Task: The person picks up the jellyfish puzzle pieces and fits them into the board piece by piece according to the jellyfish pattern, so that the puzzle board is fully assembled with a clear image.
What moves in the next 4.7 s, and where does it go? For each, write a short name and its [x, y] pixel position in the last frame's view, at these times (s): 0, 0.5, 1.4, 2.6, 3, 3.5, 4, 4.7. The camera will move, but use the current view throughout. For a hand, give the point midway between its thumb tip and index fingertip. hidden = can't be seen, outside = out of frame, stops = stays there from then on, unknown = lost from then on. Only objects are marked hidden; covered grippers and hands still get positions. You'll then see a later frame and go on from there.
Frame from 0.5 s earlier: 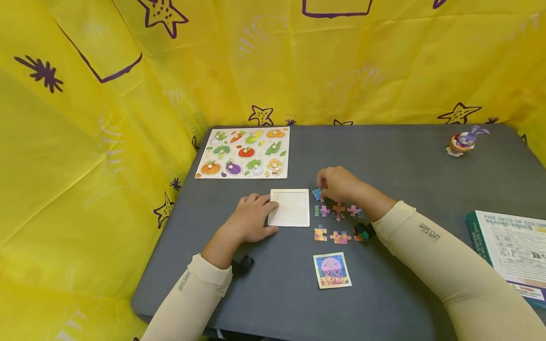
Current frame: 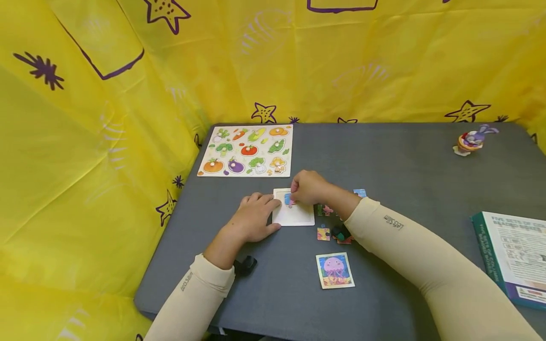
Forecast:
pink jellyfish head edge jigsaw piece: hidden hidden [339, 194] [291, 196] stops
blue and pink corner jigsaw piece: [360, 193] [360, 193] [360, 193] [360, 193] [360, 193] [359, 194] [327, 189] [303, 195]
left hand: [277, 216] [278, 214] [282, 210] [285, 209] [287, 208] [295, 210] stops
right hand: [290, 197] [282, 190] [341, 193] [291, 194] [322, 186] [357, 196] [328, 188] [303, 191]

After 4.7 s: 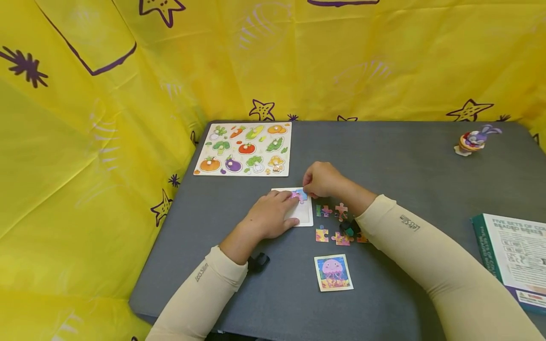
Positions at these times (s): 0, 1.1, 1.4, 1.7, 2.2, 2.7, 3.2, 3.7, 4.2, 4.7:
green and pink edge jigsaw piece: [323, 210] [323, 210] [323, 210] [323, 210] [323, 210] [323, 210] [322, 209] [283, 206] stops
left hand: [297, 211] [296, 209] [296, 210] [296, 210] [296, 209] [293, 207] [277, 210] [277, 209] [275, 199] [275, 200]
right hand: [302, 192] [303, 191] [302, 192] [301, 191] [302, 192] [318, 205] [322, 211] [286, 205] [283, 204] [291, 199]

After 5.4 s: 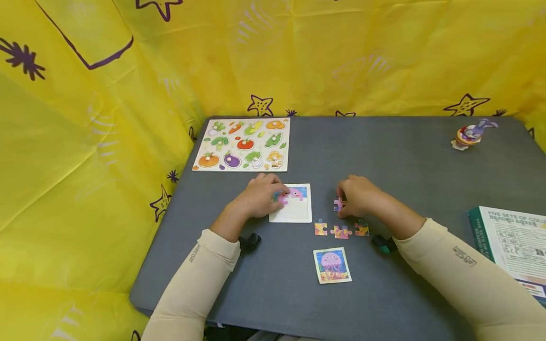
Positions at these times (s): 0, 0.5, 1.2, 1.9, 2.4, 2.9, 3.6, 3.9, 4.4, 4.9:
pink tentacle center jigsaw piece: [339, 205] [315, 201] [289, 202] stops
pink and dark blue edge jigsaw piece: hidden hidden hidden hidden [355, 203] [352, 201] [303, 201] stops
right hand: [337, 208] [312, 198] [289, 199] [297, 194] [349, 202] [353, 207] [305, 204] [303, 204] [308, 197] [313, 217]

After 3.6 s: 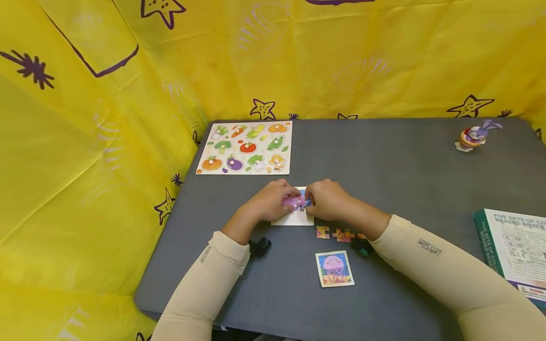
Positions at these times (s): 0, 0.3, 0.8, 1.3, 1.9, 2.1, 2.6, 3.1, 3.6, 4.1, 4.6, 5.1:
yellow and orange corner jigsaw piece: [322, 231] [322, 231] [322, 231] [322, 231] [320, 229] [304, 218] [280, 215] stops
orange and pink edge jigsaw piece: [343, 235] [343, 235] [343, 235] [343, 235] [343, 235] [343, 235] hidden hidden hidden [341, 234] [329, 225] [292, 214]
left hand: [294, 202] [295, 200] [295, 200] [296, 200] [279, 210] [276, 214] [275, 215] [275, 212] [276, 211] [284, 213] stops
right hand: [306, 206] [304, 207] [309, 200] [315, 219] [316, 225] [301, 215] [279, 212] [281, 207] [289, 205] [340, 232] [333, 226] [296, 214]

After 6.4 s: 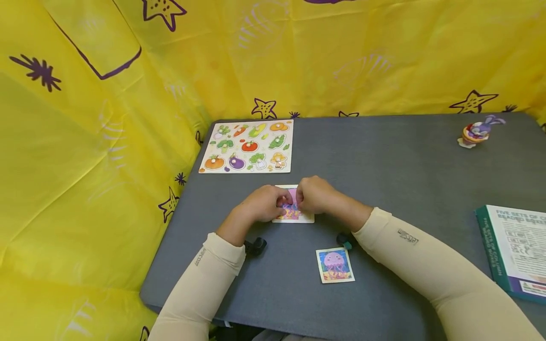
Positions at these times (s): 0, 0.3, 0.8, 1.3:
purple and yellow corner jigsaw piece: hidden [364, 228] [365, 227] [340, 215]
left hand: [284, 209] [292, 209] [299, 210] [298, 210]
right hand: [300, 207] [318, 208] [363, 230] [344, 216]

